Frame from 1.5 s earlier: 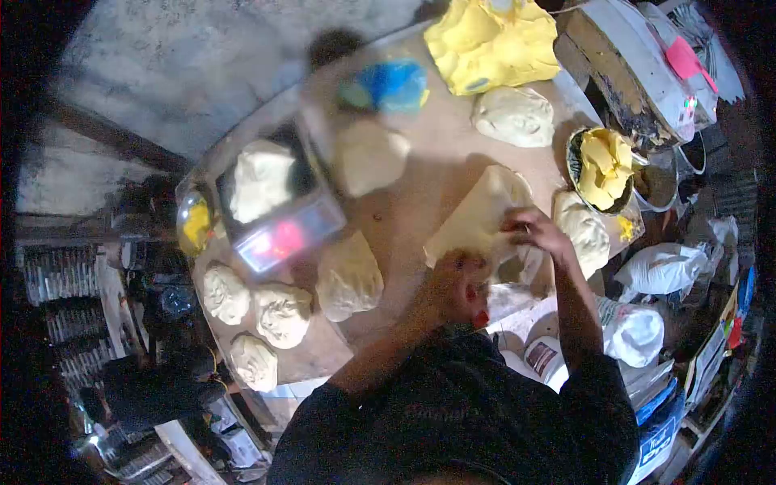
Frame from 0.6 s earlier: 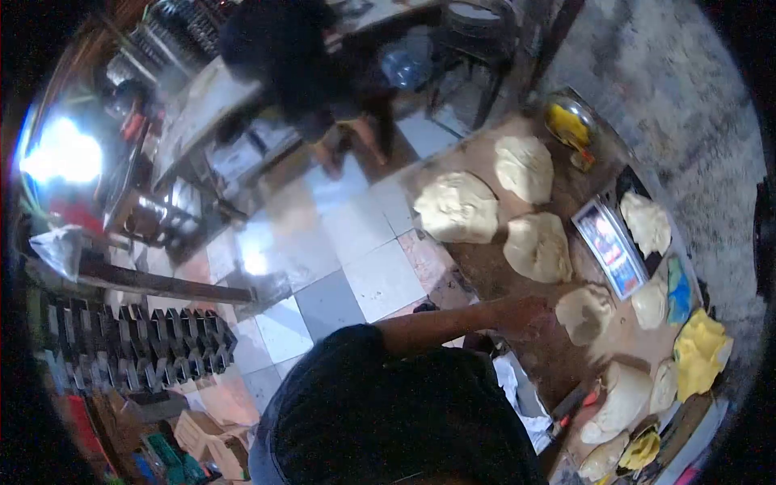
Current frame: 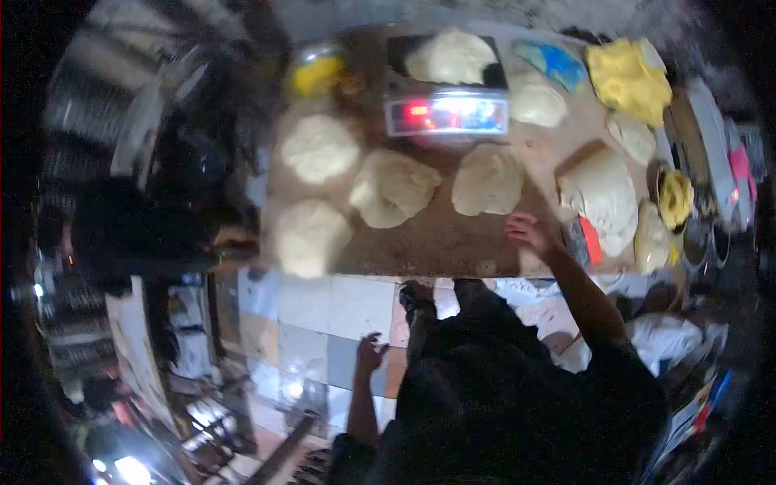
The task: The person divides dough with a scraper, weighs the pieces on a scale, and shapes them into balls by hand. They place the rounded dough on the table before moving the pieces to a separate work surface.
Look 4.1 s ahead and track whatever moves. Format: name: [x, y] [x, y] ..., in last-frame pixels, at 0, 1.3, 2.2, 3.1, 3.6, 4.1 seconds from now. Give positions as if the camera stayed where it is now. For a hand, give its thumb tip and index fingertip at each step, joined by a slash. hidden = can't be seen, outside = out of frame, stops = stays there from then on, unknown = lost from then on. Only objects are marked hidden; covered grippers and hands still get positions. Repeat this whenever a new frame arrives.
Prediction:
left hand: [388, 343]/[379, 332] outside outside/[382, 484] outside outside outside
right hand: [519, 218]/[511, 211] [508, 259]/[501, 264] [529, 232]/[525, 237] [501, 284]/[501, 285] [514, 278]/[506, 282] [511, 280]/[506, 286]

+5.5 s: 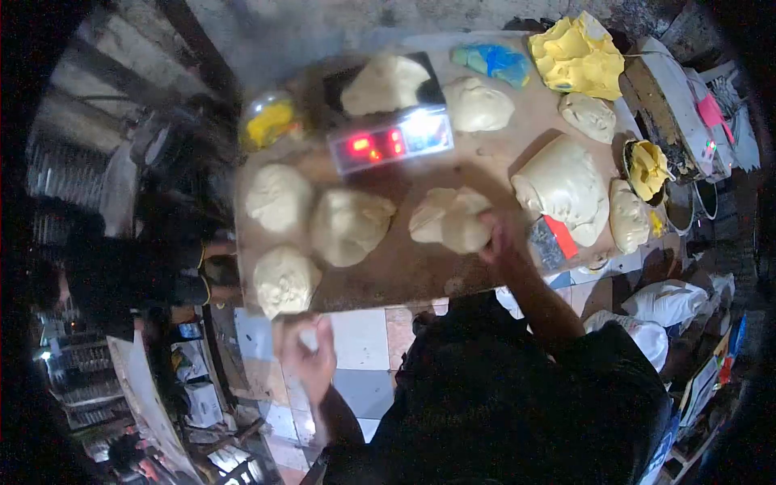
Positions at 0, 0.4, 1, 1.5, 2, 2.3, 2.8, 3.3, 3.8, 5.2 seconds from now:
dough portion: [451, 219] [469, 235] [467, 204] [439, 284] [469, 268] [461, 208] [445, 284] [465, 270] [464, 201] [458, 212]
left hand: [321, 324]/[314, 327] [340, 340]/[332, 336] [494, 200]/[491, 167] [462, 306]/[453, 289] [465, 306]/[462, 284] [454, 185]/[443, 163] [454, 294]/[450, 280] [462, 309]/[459, 290] [483, 182]/[470, 163] [469, 188]/[462, 163]
right hand: [478, 196]/[468, 197] [456, 274]/[452, 255] [502, 231]/[501, 220] [459, 308]/[453, 280] [484, 303]/[479, 285] [491, 194]/[498, 185] [457, 272]/[456, 247] [476, 306]/[468, 286] [486, 226]/[487, 217] [498, 214]/[496, 208]

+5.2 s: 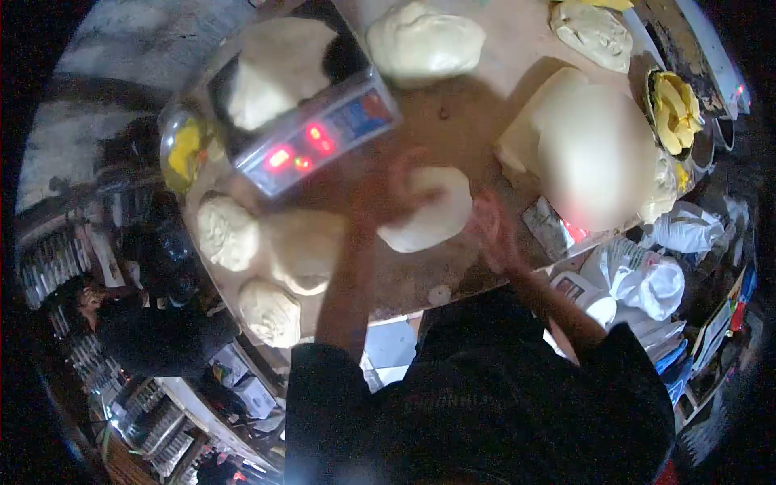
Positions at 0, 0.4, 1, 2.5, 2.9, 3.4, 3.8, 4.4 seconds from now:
dough portion: [427, 210] [422, 295] [456, 262] [404, 271] [419, 286] [412, 243] [429, 194] [439, 215]
left hand: [433, 189]/[417, 151] [432, 299]/[425, 275] [461, 316]/[458, 281] [407, 292]/[384, 263] [401, 297]/[372, 277] [405, 260]/[383, 237] [407, 206]/[370, 187] [409, 240]/[380, 224]
right hand: [482, 201]/[480, 184] [429, 300]/[421, 261] [476, 308]/[459, 275] [384, 245]/[382, 220] [384, 268]/[374, 258] [446, 217]/[421, 221] [465, 172]/[477, 141] [454, 152]/[441, 149]

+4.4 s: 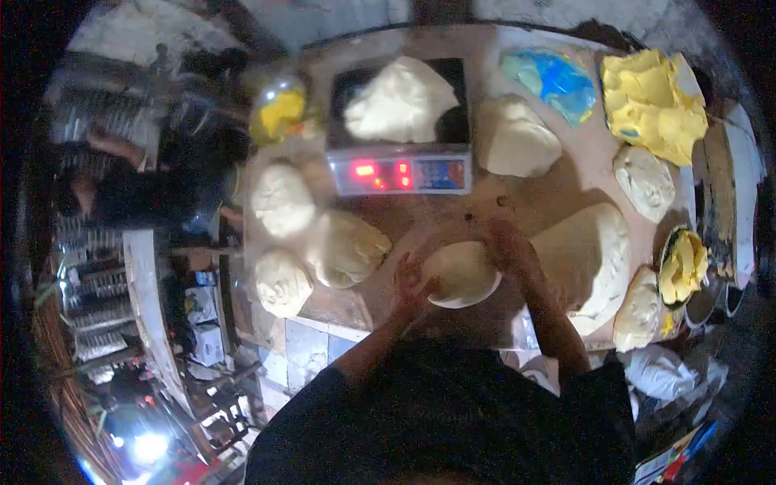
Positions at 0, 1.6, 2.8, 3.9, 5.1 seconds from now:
dough portion: [461, 274] [271, 182] stops
dough portion: [283, 199] [367, 301] [421, 317] [446, 282] [458, 285]
left hand: [429, 282]/[412, 259] [254, 201]/[256, 185] [436, 359]/[431, 335] [476, 299]/[483, 258] [453, 275]/[453, 268]
right hand: [497, 235]/[488, 227] [384, 379]/[371, 340] [422, 352]/[425, 323] [465, 310]/[487, 291] [492, 275]/[505, 265]

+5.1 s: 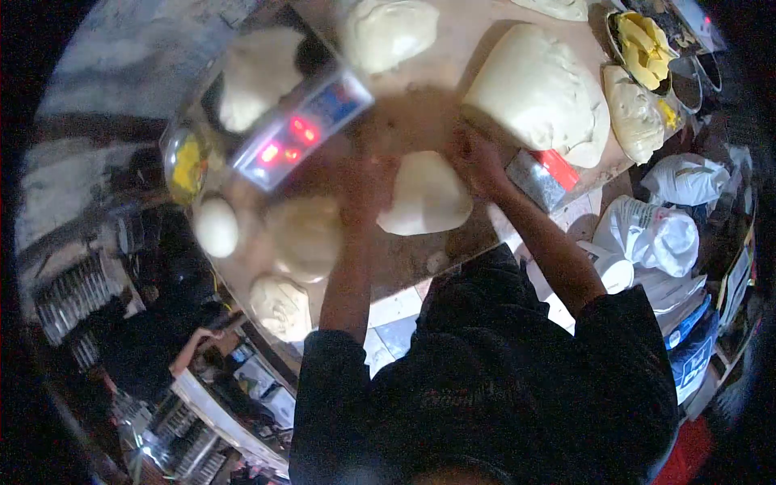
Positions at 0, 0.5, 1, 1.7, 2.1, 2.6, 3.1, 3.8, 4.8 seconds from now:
dough portion: [424, 194] [425, 220] [415, 251] [426, 183] [418, 277] [443, 243] [428, 185] [405, 202] [404, 247]
left hand: [403, 183]/[403, 179] [439, 228]/[430, 196] [434, 304]/[432, 277] [453, 171]/[426, 129] [425, 283]/[421, 258] [449, 291]/[444, 261] [427, 193]/[394, 159] [411, 204]/[390, 167] [380, 289]/[358, 269]
right hand: [448, 159]/[457, 142] [438, 221]/[436, 184] [435, 303]/[417, 279] [453, 167]/[455, 150] [429, 282]/[418, 257] [466, 281]/[450, 253] [401, 169]/[396, 159] [408, 175]/[407, 165] [428, 198]/[428, 207]

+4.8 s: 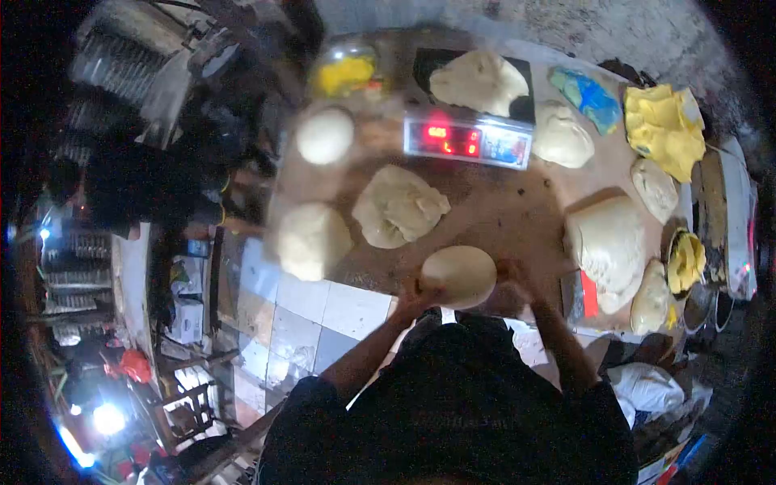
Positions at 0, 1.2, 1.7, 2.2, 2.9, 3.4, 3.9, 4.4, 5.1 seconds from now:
dough portion: [458, 276] [238, 291] [304, 227] [295, 227] stops
dough portion: [313, 240] [305, 251] [507, 263] [521, 233] [466, 277] [501, 272] [494, 245] [462, 296] [490, 278]
left hand: [447, 286]/[432, 262] [219, 311]/[231, 286] [307, 248]/[303, 233] [420, 243]/[409, 218] [474, 328]/[473, 297] [483, 337]/[485, 319] [515, 238]/[515, 204] [468, 308]/[475, 287] [484, 287]/[486, 268]
right hand: [495, 258]/[486, 265] [316, 251]/[314, 239] [513, 326]/[513, 311] [554, 209]/[541, 206] [464, 318]/[477, 290] [495, 324]/[499, 311] [528, 260]/[541, 247] [482, 311]/[479, 288] [509, 286]/[513, 274]

